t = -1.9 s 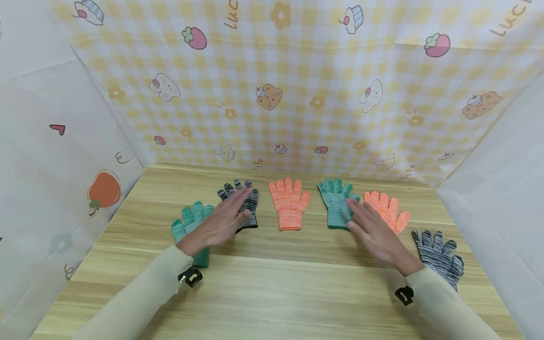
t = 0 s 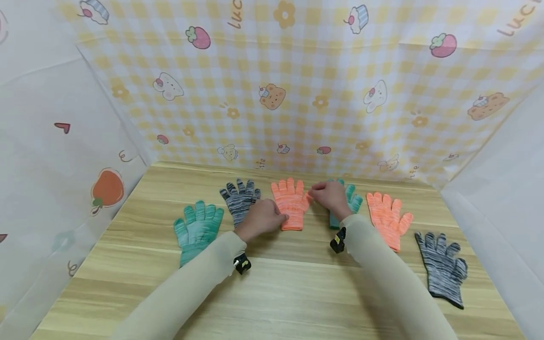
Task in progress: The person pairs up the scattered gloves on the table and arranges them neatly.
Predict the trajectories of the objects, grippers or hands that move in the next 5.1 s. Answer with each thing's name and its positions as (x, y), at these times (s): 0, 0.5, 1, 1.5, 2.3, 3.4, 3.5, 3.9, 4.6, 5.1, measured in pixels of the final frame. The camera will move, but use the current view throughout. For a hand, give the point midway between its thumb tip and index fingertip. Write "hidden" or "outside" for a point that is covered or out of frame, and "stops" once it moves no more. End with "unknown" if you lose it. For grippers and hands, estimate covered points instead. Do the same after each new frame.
orange knit glove: (292, 205) (292, 205) (291, 205) (290, 206) (291, 207) (295, 211) (296, 212) (298, 217) (302, 236) (300, 242)
left hand: (279, 222) (280, 226) (280, 229) (279, 228) (278, 228) (283, 234) (284, 236) (284, 243) (291, 262) (288, 272)
right hand: (308, 190) (303, 192) (302, 196) (302, 196) (299, 198) (302, 195) (303, 195) (306, 199) (310, 216) (309, 225)

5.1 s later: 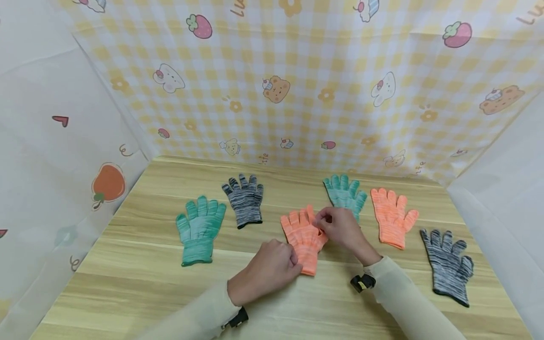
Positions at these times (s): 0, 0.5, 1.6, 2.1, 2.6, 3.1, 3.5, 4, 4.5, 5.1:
left hand: (292, 270) (287, 273) (287, 278) (286, 277) (284, 277) (284, 274) (286, 262) (307, 244) (330, 235) (351, 231)
right hand: (313, 222) (310, 228) (318, 229) (318, 231) (318, 230) (319, 229) (325, 226) (339, 224) (365, 221) (392, 216)

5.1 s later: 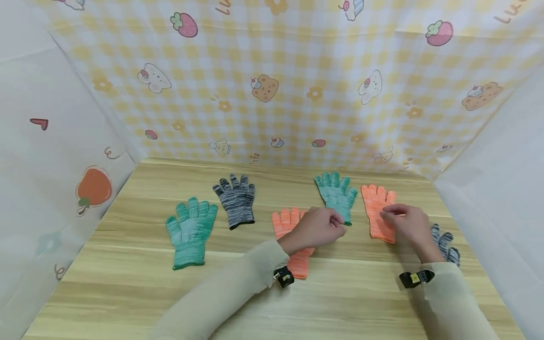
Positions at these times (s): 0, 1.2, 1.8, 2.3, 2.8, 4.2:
left hand: (343, 228) (359, 230) (361, 233) (358, 235) (357, 235) (354, 238)
right hand: (382, 212) (405, 206) (400, 209) (397, 216) (392, 212) (393, 211)

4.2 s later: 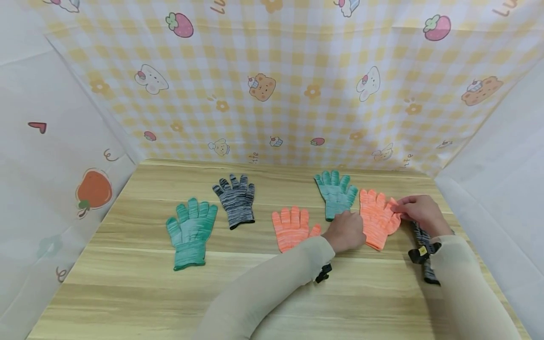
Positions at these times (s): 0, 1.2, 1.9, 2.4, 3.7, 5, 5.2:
orange knit glove: (378, 219) (377, 223) (375, 222) (369, 221) (341, 222) (316, 228) (311, 229)
left hand: (355, 236) (353, 239) (348, 239) (339, 240) (318, 246) (296, 252) (292, 255)
right hand: (394, 209) (393, 204) (391, 199) (384, 197) (357, 196) (331, 201) (325, 201)

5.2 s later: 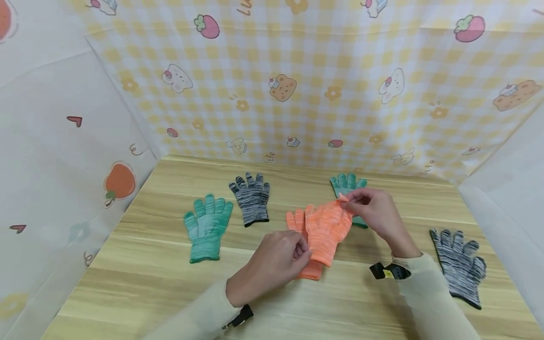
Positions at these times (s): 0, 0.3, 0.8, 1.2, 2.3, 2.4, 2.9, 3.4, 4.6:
orange knit glove: (326, 230) (317, 232) (309, 233) stops
left hand: (305, 256) (302, 259) (298, 263) stops
right hand: (341, 204) (330, 203) (321, 204) (319, 206) (323, 215) (323, 216) (324, 224) (327, 222) (322, 210)

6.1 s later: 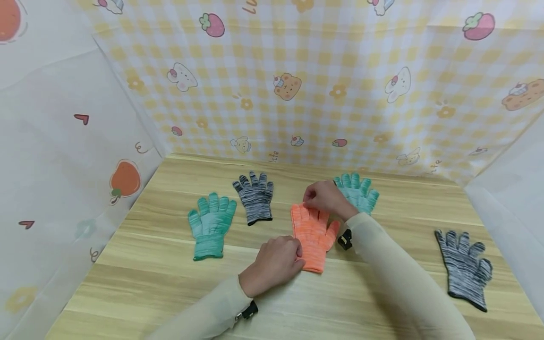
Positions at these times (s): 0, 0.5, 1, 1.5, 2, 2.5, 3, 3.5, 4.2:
left hand: (297, 261) (298, 262) (298, 262) (298, 262) (298, 262) (296, 260) (294, 258) (289, 255) (248, 232)
right hand: (302, 204) (293, 205) (290, 206) (312, 210) (321, 224) (317, 221) (316, 220) (315, 213) (282, 200)

